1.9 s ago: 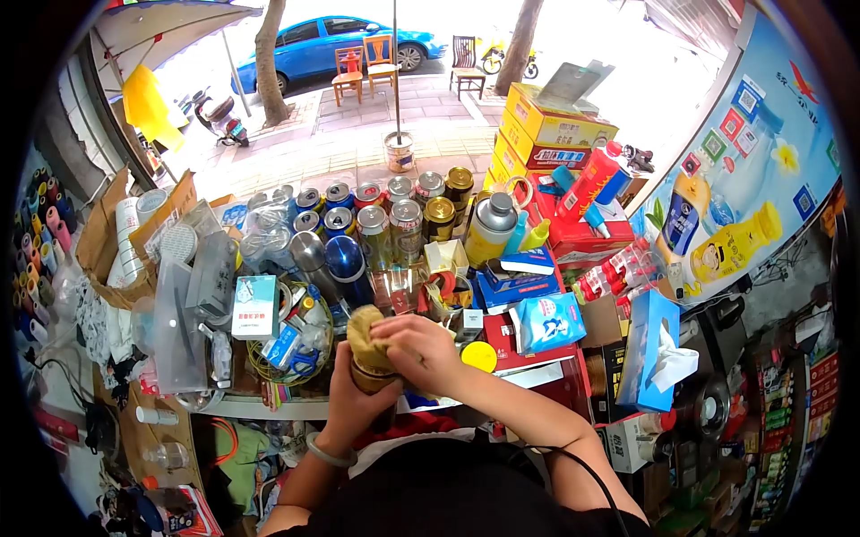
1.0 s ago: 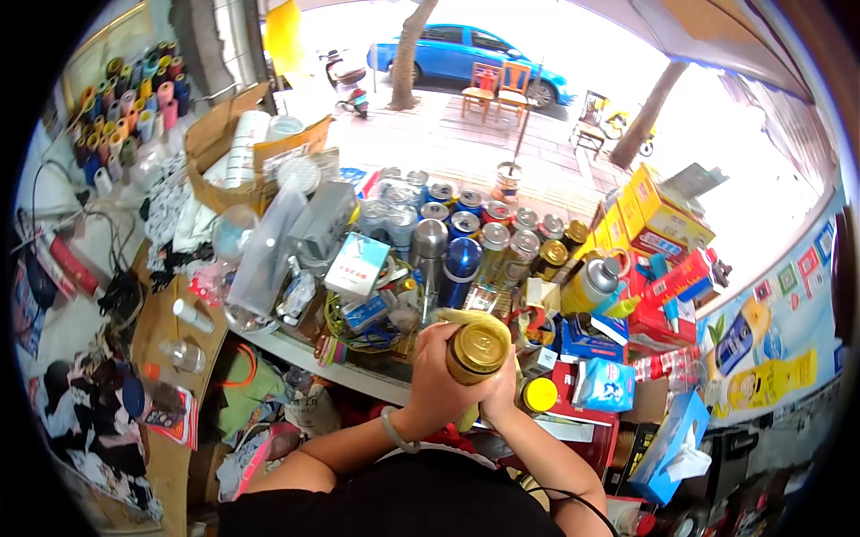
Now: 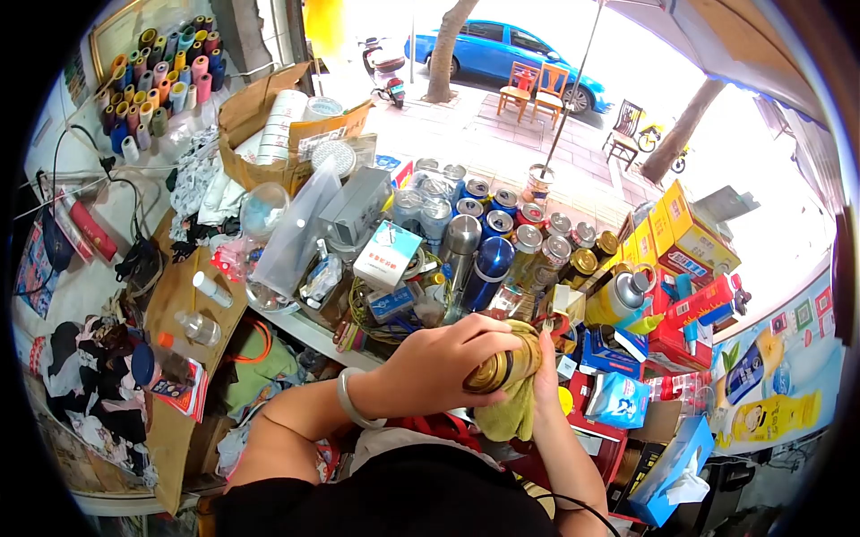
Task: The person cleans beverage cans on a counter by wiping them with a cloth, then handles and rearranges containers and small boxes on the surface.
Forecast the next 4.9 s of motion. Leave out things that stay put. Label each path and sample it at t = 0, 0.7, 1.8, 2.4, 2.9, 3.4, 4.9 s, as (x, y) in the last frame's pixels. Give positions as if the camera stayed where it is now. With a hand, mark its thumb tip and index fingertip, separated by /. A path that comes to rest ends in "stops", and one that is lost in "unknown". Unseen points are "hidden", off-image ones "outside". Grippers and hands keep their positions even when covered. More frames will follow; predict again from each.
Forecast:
gold beverage can: (503, 364) (638, 172) (636, 251) (629, 256) stops
gold beverage can: hidden hidden (617, 273) (617, 273) hidden hidden (473, 354)
yellow-green cloth: (509, 405) (504, 378) (520, 355) (522, 357) (505, 354) (499, 358) (483, 321)
left hand: (502, 395)/(515, 337) (647, 180)/(638, 138) (638, 267)/(636, 240) (644, 261)/(627, 248) (612, 272)/(639, 275) (609, 278)/(629, 275) (498, 375)/(483, 326)
right hand: (543, 330)/(509, 326) (529, 343)/(504, 341) (540, 351)/(518, 345) (540, 354)/(518, 347) (527, 352)/(505, 345) (521, 356)/(500, 349) (510, 339)/(492, 322)

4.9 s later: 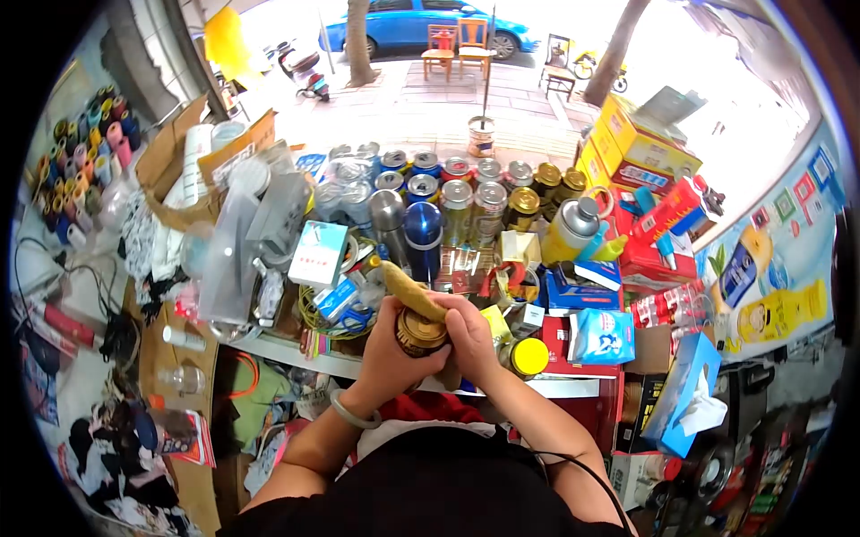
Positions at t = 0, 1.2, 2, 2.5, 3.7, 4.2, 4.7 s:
gold beverage can: (421, 330) (415, 295) (511, 182) (567, 160) (554, 195) stops
yellow-green cloth: (414, 295) (463, 343) (466, 337) (464, 341) (446, 340) (446, 341) (444, 357)
left hand: (446, 347)/(416, 300) (412, 289)/(394, 244) (518, 213)/(500, 138) (580, 166)/(566, 137) (551, 207)/(555, 178) (545, 219)/(550, 185) (402, 395)/(399, 394)
right hand: (447, 306)/(426, 294) (434, 347)/(437, 288) (503, 285)/(459, 285) (489, 298)/(451, 308) (466, 307)/(430, 320) (464, 306)/(431, 316) (460, 304)/(434, 327)

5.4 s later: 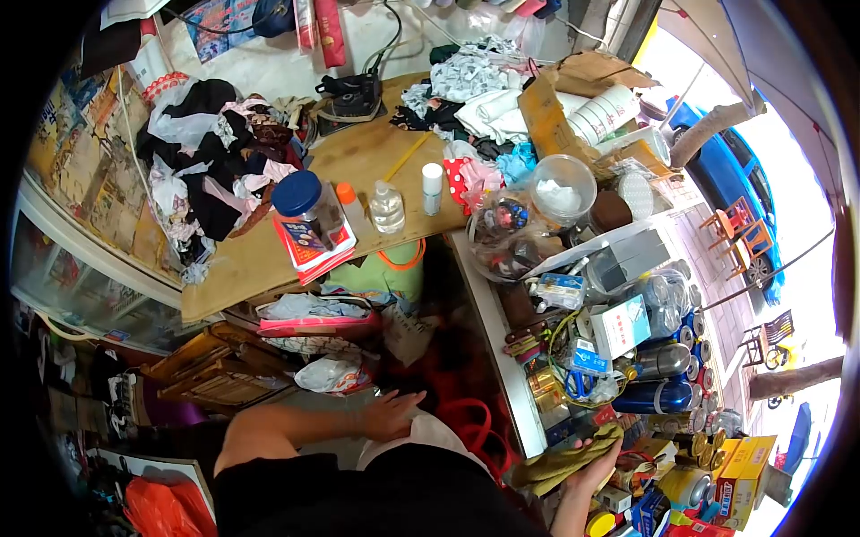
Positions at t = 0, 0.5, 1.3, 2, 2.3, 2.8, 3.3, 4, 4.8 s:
yellow-green cloth: (564, 460) (558, 461) (548, 474) (528, 483) (530, 481) (530, 482) (540, 479) hidden hidden
small clear plastic bottle: (387, 207) (387, 207) (406, 224) (538, 381) (576, 428) (575, 432) (568, 439) (572, 440) (578, 446)
clear jar with blue lid: (308, 209) (308, 209) (308, 209) (308, 209) (308, 209) (311, 206) (324, 215) (656, 453) (659, 439)
left hand: (409, 433)/(419, 425) (424, 341)/(425, 316) (397, 214)/(401, 193) (588, 442)/(594, 434) (576, 413)/(590, 362) (320, 215)/(316, 159) (304, 231)/(300, 135) (640, 483)/(683, 447) (649, 458)/(694, 438)
right hand: (622, 439)/(608, 431) (601, 440)/(587, 436) (573, 466)/(564, 461) (558, 447)/(601, 435) (564, 437)/(594, 431) (562, 438)/(594, 427) (556, 445)/(590, 435) (559, 449)/(589, 437) (564, 454)/(595, 437)

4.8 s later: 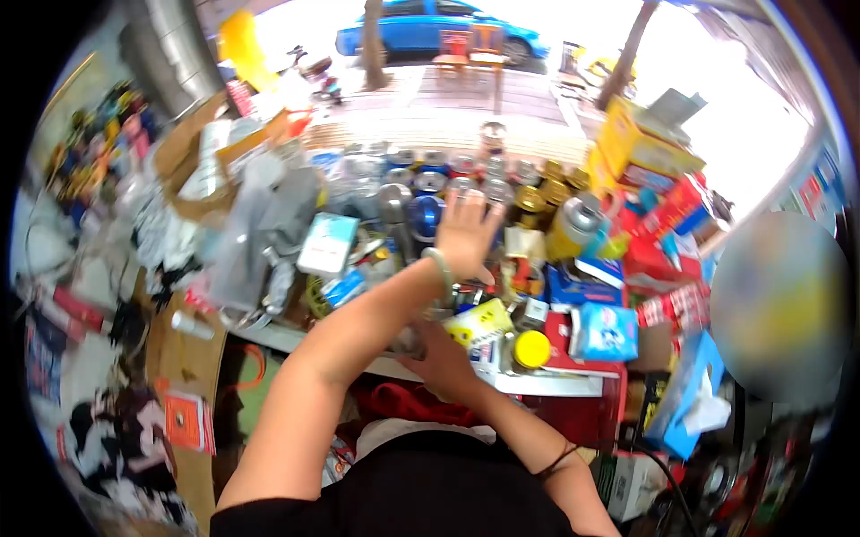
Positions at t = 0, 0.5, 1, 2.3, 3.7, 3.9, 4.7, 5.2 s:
yellow-green cloth: hidden (433, 394) (436, 381) (443, 371) (444, 371) (441, 374) (446, 373) (459, 383)
small clear plastic bottle: (407, 341) (407, 334) (407, 327) (464, 283) stops
small bottle with orange cap: (172, 388) (172, 388) (172, 396) (431, 300) (442, 269) stops
small white bottle: (192, 325) (192, 325) (192, 325) (192, 325) (218, 338) (372, 341) (433, 277) (423, 260)
left hand: (491, 266)/(496, 209) (436, 288)/(393, 222) (186, 383)/(165, 401) (439, 312)/(427, 293) (237, 336)/(224, 327) (394, 347)/(383, 325) (434, 293)/(423, 269) (424, 275)/(410, 256)
right hand: (402, 358)/(412, 319) (405, 361)/(414, 323) (399, 345)/(416, 309) (461, 310)/(489, 291) (418, 385)/(417, 377) (418, 398)/(416, 392) (434, 389)/(428, 383) (451, 308)/(482, 288)

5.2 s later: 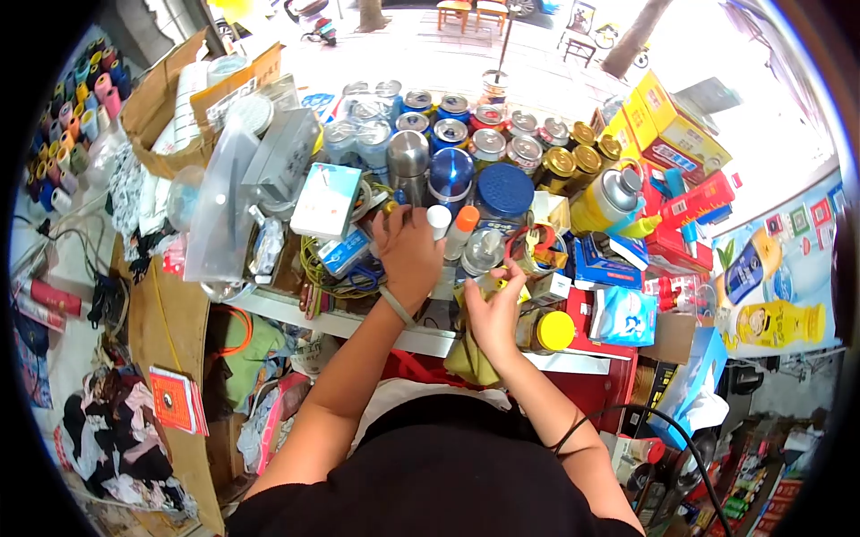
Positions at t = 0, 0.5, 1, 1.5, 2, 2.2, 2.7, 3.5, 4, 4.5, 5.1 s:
stack of red booklets: (176, 400) (176, 400) (176, 400) (184, 402) (175, 405) (192, 406) (411, 352) (419, 327) stops
yellow printed card pack: (492, 287) (481, 292) (485, 292) (489, 292) (472, 301) (475, 302) (487, 304) stops
left hand: (438, 240)/(422, 219) (448, 242)/(435, 220) (430, 268)/(384, 221) (175, 413)/(183, 417) (175, 408)/(177, 407) (197, 434)/(191, 419) (386, 376)/(403, 343) (388, 313)/(397, 315) (387, 324)/(375, 308) (384, 400)/(386, 391) (346, 426)/(345, 425)
right hand: (468, 279)/(502, 258) (478, 264)/(517, 250) (476, 280)/(513, 259) (469, 292)/(489, 270) (470, 302)/(484, 281) (460, 324)/(462, 312) (433, 367)/(433, 346) (443, 346)/(452, 331) (471, 345)/(481, 315) (478, 351)/(495, 313) (470, 351)/(487, 322)

